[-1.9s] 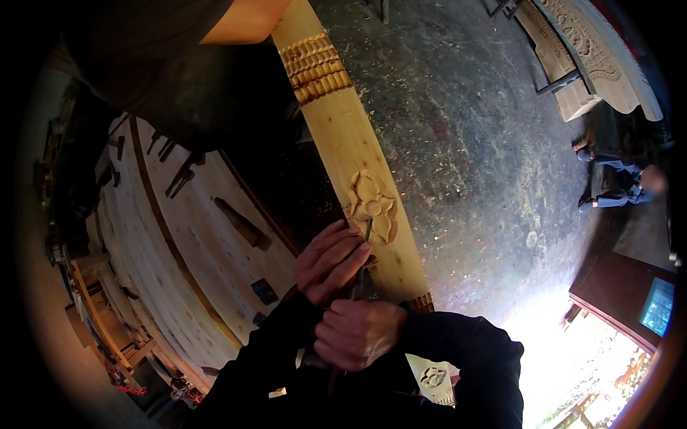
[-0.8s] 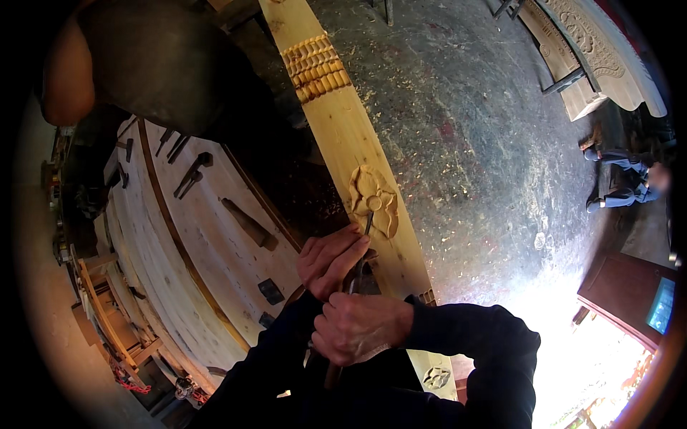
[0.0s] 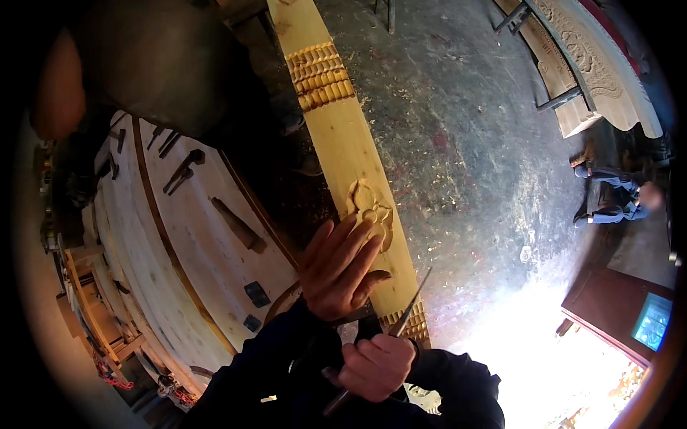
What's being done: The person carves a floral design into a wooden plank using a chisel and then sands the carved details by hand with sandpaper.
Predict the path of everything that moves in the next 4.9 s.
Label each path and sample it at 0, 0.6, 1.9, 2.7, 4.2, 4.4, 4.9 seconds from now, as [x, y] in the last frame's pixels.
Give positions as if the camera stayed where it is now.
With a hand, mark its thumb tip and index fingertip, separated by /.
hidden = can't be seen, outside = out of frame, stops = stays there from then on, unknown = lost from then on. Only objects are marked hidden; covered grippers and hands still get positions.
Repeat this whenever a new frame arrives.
long narrow carving chisel: [394, 332] [357, 343] [240, 273] [231, 281] stops
dark gray sandpaper sheet: [257, 294] [257, 294] [257, 294] [271, 281] [348, 325] [354, 334] [373, 315]
left hand: [384, 271]/[377, 243] [354, 334]/[366, 339] [244, 277]/[236, 275] [268, 284]/[267, 288] [341, 329]/[333, 320] [348, 312]/[345, 311] [355, 277]/[371, 286]
right hand: [334, 365]/[357, 365] [317, 394]/[331, 387] [396, 289]/[412, 261] [400, 284]/[408, 260] [369, 332]/[372, 312] [380, 333]/[376, 312] [395, 310]/[395, 288]

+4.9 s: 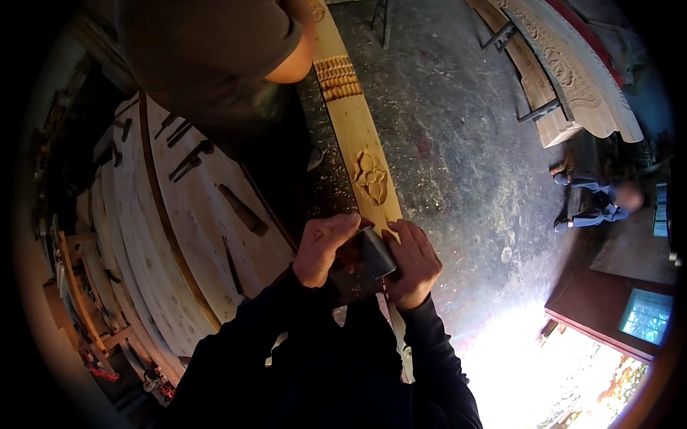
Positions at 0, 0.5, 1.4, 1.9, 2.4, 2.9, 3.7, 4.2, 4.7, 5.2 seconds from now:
dark gray sandpaper sheet: [371, 253] [391, 231] [393, 205] [386, 198] [384, 190] [385, 203] [386, 201] [385, 189] [383, 190] [380, 175]
left hand: [357, 219]/[368, 231] [364, 236]/[370, 228] [367, 155]/[364, 149] [387, 112]/[384, 112] [385, 112]/[384, 111] [385, 111]/[385, 110] [386, 110]/[383, 111] stops
right hand: [388, 254]/[388, 232] [391, 240]/[387, 228] [402, 221]/[394, 198] [389, 212]/[387, 189] [374, 212]/[376, 186] [375, 217]/[378, 193] [378, 217]/[383, 194] [377, 213]/[379, 189] [377, 217]/[380, 193] [375, 198]/[374, 172]

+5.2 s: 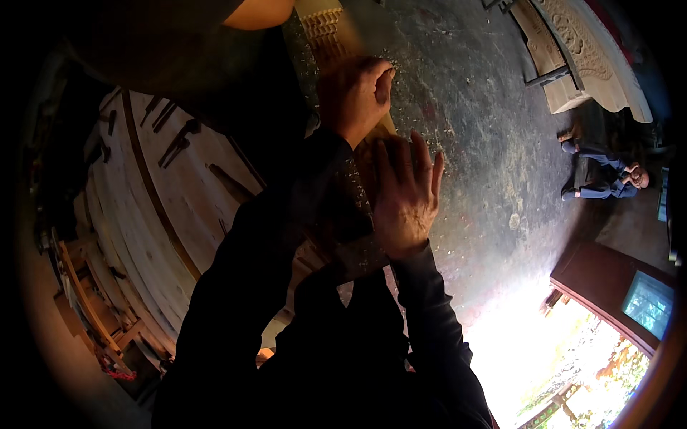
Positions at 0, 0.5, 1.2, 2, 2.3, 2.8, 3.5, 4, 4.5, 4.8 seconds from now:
dark gray sandpaper sheet: [393, 152] [385, 147] [386, 152] [389, 147] [389, 153] [388, 149] [380, 164] [379, 163] [378, 138] [381, 148]
left hand: [390, 73]/[389, 73] [377, 66]/[380, 59] [362, 61]/[371, 51] [366, 63]/[372, 52] stops
right hand: [386, 177]/[385, 148] [377, 171]/[376, 144] [365, 163]/[375, 142] [363, 159]/[377, 134] [367, 161]/[381, 138] [368, 162]/[379, 137] [375, 184]/[372, 152] [370, 174]/[374, 147] [378, 162]/[373, 133] [366, 159]/[374, 135]

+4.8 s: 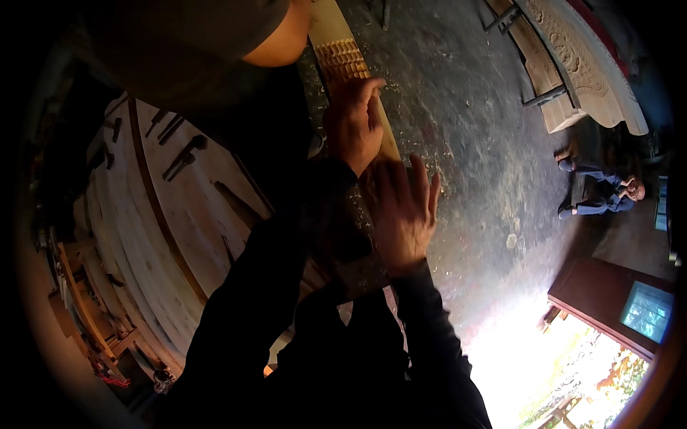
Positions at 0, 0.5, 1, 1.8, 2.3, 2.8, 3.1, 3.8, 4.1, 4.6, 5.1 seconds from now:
dark gray sandpaper sheet: [388, 175] [389, 169] [402, 170] [399, 194] [399, 195] [407, 190] [403, 185] stops
right hand: [373, 185]/[381, 163] [372, 185]/[381, 162] [395, 186]/[397, 159] [396, 220]/[393, 192] [392, 220]/[393, 194] [398, 206]/[396, 183] stops

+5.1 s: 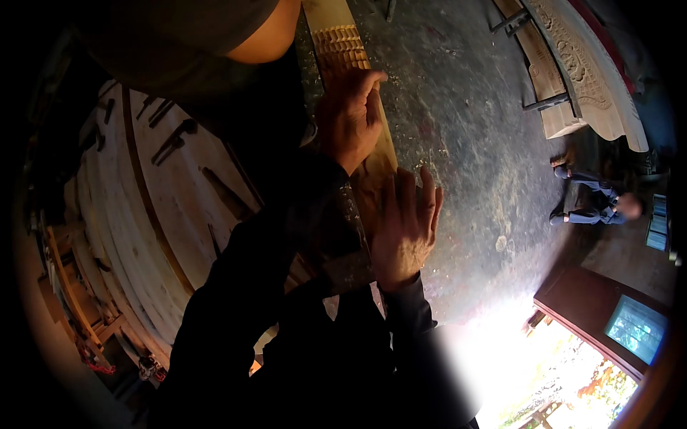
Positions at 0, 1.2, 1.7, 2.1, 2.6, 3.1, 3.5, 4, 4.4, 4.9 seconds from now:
dark gray sandpaper sheet: [399, 186] [395, 189] [391, 192] [386, 194] [377, 201] [377, 197] [380, 195] [402, 250] [397, 210] [403, 221]
right hand: [389, 203]/[391, 180] [383, 209]/[387, 185] [379, 208]/[380, 185] [378, 209]/[376, 185] [372, 213]/[370, 189] [371, 212]/[370, 184] [372, 213]/[371, 186] [388, 256]/[391, 237] [379, 228]/[384, 199] [381, 228]/[385, 203]

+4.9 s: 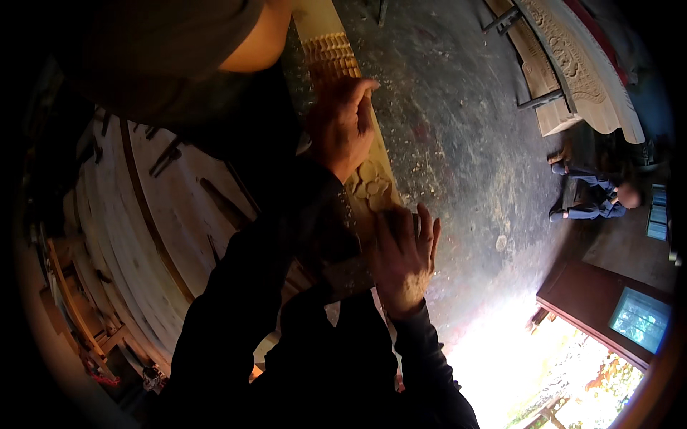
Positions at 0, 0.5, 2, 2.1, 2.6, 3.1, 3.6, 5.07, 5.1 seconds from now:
dark gray sandpaper sheet: [397, 224] [390, 218] [367, 285] [366, 274] [362, 281] [362, 247] [370, 253] [359, 256] [359, 255]
left hand: [365, 93]/[372, 84] [366, 91]/[373, 81] [339, 273]/[344, 262] [343, 274]/[347, 259] [345, 248]/[352, 243] [373, 98]/[385, 91] [375, 98]/[386, 92] [375, 91]/[386, 87] [375, 91]/[386, 86]
right hand: [375, 233]/[378, 207] [375, 233]/[372, 207] [372, 310]/[391, 276] [369, 309]/[393, 271] [387, 272]/[382, 253] [388, 247]/[381, 224] [392, 237]/[380, 215] [385, 239]/[380, 222] [385, 238]/[380, 221]

